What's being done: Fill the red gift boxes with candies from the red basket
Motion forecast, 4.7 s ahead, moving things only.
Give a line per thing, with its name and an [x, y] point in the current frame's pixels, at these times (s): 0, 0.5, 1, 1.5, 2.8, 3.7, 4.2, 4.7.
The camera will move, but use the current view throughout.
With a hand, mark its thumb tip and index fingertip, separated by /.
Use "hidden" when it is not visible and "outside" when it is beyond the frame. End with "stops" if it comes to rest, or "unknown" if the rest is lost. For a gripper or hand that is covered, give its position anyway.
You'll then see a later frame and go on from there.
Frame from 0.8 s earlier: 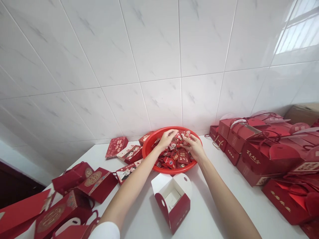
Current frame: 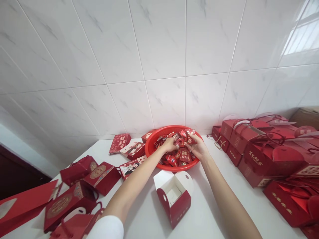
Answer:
small red gift box with rounded flaps: [173, 198] [173, 198] [173, 198] [175, 205] [175, 209] [172, 209] [170, 214] [186, 213]
handful of red wrapped candies: [190, 135] [186, 135] [174, 172] [173, 198] hidden hidden hidden hidden
small red wrapped candy: [177, 143] [171, 160] [164, 176] hidden hidden hidden hidden hidden
left hand: [179, 149]/[178, 144] [173, 162]/[175, 159] [163, 183]/[160, 188] [162, 195]/[161, 188] [168, 207]/[164, 196] [170, 207]/[164, 198] [166, 203]/[159, 200] unknown
right hand: [188, 134]/[189, 134] [184, 139]/[181, 136] [172, 180]/[179, 179] [174, 185]/[170, 182] [184, 201]/[180, 197] [174, 204]/[178, 190] [160, 221]/[168, 194] [177, 223]/[183, 193]

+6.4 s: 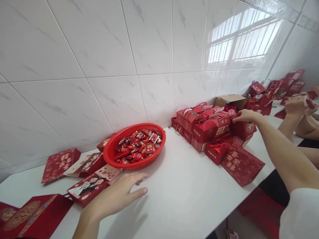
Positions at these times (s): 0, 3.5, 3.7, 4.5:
right hand: [230, 120]/[236, 118] [155, 224]/[148, 228] [155, 219]/[148, 225] [156, 218]/[148, 224]

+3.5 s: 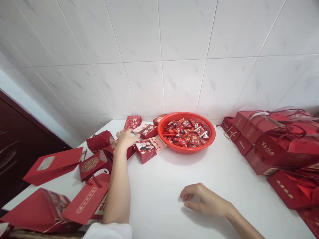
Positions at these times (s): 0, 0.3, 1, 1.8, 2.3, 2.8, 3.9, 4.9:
red gift box with gold emblem and cord handle: [124, 150] [125, 150] [126, 146] [193, 170] [198, 168] [194, 174] [193, 183] [187, 172]
right hand: [187, 205]/[180, 203] [187, 201]/[180, 201] [188, 201]/[180, 200] [205, 165]/[202, 153] [213, 162]/[210, 158] [210, 163]/[204, 160] [194, 174]/[197, 162] [205, 177]/[199, 163]

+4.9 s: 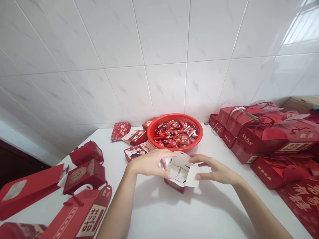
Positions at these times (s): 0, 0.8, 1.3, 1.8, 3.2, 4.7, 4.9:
handful of red wrapped candies: hidden hidden [180, 128] [181, 128] [185, 126] [188, 128] [185, 129]
left hand: [171, 177]/[179, 156] [165, 146]/[175, 137] [174, 129]/[173, 125] [178, 127]/[175, 131] [174, 139]/[177, 135] [179, 124]/[177, 130] [181, 126]/[179, 130]
right hand: [195, 175]/[188, 162] [178, 130]/[179, 129] [178, 129]/[179, 126] [178, 131]/[179, 125] [187, 121]/[188, 124] [184, 121]/[185, 122] [181, 124]/[182, 125]

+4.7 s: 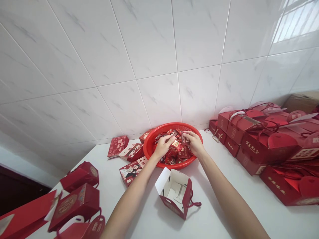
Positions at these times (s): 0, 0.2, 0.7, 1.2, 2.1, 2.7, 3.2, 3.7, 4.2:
handful of red wrapped candies: [185, 140] [183, 141] [183, 139] [185, 141] [184, 138] [183, 139] [183, 139] [185, 139] [176, 167]
large red snack packet with yellow print: hidden hidden hidden hidden [163, 138] [166, 139] [167, 154] [160, 146] [147, 180]
left hand: [176, 137]/[175, 143] [178, 138]/[177, 142] [162, 145]/[164, 144] [161, 156]/[165, 144] [164, 140]/[163, 133] [164, 139]/[163, 132] [167, 152]/[165, 151] [159, 146]/[159, 145] [139, 182]/[146, 175]
right hand: [181, 133]/[183, 134] [178, 137]/[179, 137] [178, 138]/[179, 134] [180, 134]/[181, 135] [180, 141]/[179, 132] [179, 140]/[178, 133] [178, 141]/[178, 134] [180, 140]/[178, 132] [175, 167]/[172, 162]

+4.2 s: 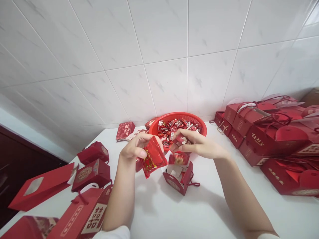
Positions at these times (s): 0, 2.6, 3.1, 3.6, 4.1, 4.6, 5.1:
red gift box with gold emblem and cord handle: [178, 177] [178, 177] [178, 177] [179, 176] [186, 183] stops
handful of red wrapped candies: [179, 150] [182, 173] [182, 173] [182, 173] [182, 173] hidden hidden
right hand: [179, 149]/[176, 144] [183, 145]/[183, 147] [176, 157]/[175, 157] [186, 172]/[180, 163] [186, 176]/[182, 166] [191, 173]/[188, 159] [191, 175]/[188, 176]

